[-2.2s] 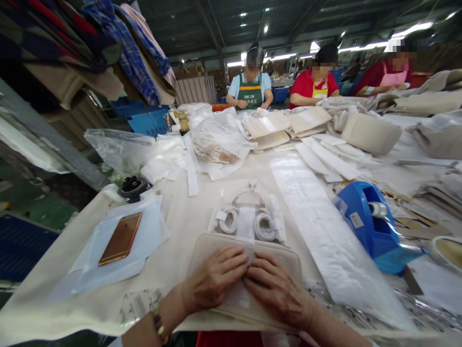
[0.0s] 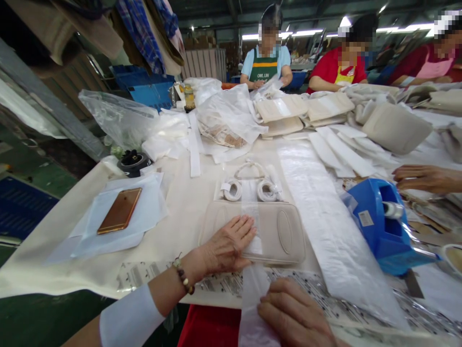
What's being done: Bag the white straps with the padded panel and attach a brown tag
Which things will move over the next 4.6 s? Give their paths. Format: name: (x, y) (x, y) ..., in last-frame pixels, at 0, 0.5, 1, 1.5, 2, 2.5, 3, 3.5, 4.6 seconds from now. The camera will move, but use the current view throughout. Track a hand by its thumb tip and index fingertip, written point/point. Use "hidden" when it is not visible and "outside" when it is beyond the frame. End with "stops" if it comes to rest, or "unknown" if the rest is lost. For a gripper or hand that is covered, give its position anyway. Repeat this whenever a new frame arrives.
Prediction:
translucent white wrapping strip: (253, 253) (251, 223) (250, 215) (250, 228) stops
piece of clear tape: hidden hidden hidden hidden hidden (426, 273) (310, 228) (244, 202) hidden
left hand: (250, 264)/(255, 232) (246, 254)/(248, 254) (251, 232)/(257, 223) (242, 234)/(256, 222) (247, 228)/(257, 223) (249, 230)/(257, 223) (248, 229)/(256, 224) (247, 233)/(256, 221) (251, 231)/(255, 218)
right hand: (270, 328)/(255, 316) (259, 213)/(253, 220) (255, 211)/(255, 221) (423, 230)/(428, 229) (434, 233)/(425, 243) (428, 277)/(419, 290) unknown

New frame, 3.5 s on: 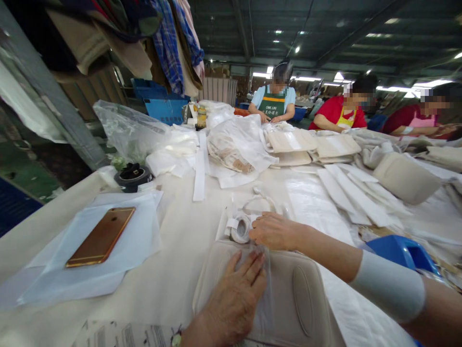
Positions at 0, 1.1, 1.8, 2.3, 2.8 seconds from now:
left hand: (254, 289)/(266, 272) (261, 292)/(267, 272) (266, 300)/(268, 275) (265, 298)/(268, 275) (263, 293)/(266, 271)
right hand: (257, 239)/(257, 245) outside outside outside outside

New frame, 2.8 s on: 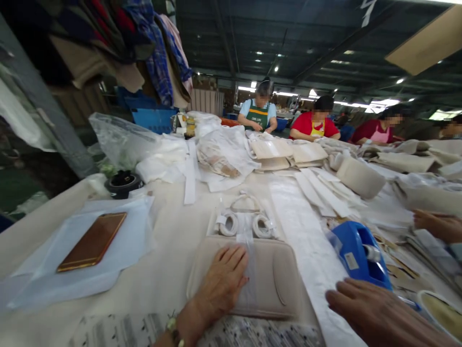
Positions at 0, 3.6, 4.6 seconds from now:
beige padded panel with bagged white straps: (244, 265) hidden (249, 256)
right hand: (335, 298)/(315, 301) outside/(457, 238) (391, 262)/(374, 275)

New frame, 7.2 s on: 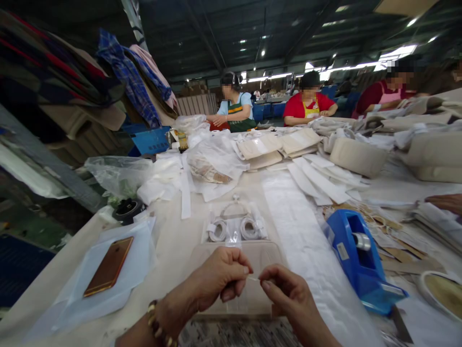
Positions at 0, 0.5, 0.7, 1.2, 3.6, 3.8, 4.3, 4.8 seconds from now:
brown tag with string: (277, 309) (276, 309) (274, 311) (274, 312) hidden hidden hidden (247, 211)
left hand: (249, 275)/(251, 271) (248, 272)/(248, 270) (249, 274)/(248, 272) (255, 282)/(252, 278) (241, 211)/(243, 212) (239, 213)/(243, 212) (242, 211)/(242, 213) (238, 202)/(239, 206)
right hand: (260, 280)/(261, 287) (259, 280)/(258, 286) (259, 281)/(258, 288) (258, 281)/(259, 289) (248, 206)/(243, 210) (249, 204)/(244, 207) (246, 201)/(242, 201) (244, 201)/(247, 201)

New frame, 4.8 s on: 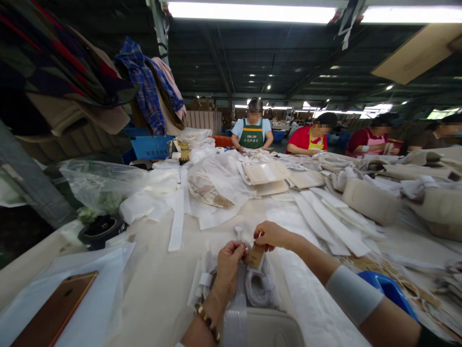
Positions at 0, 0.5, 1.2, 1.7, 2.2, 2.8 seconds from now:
brown tag with string: (255, 256) (253, 253) (254, 259) hidden hidden (243, 252)
left hand: (246, 245)/(246, 249) (244, 258)/(247, 244) (257, 264)/(259, 250) (251, 258)/(257, 257) (248, 262)/(249, 258) (239, 252)/(239, 255)
right hand: (250, 240)/(254, 241) (258, 242)/(256, 235) (259, 241)/(254, 237) (251, 250)/(251, 256) (249, 258)/(253, 265) (263, 249)/(265, 254)

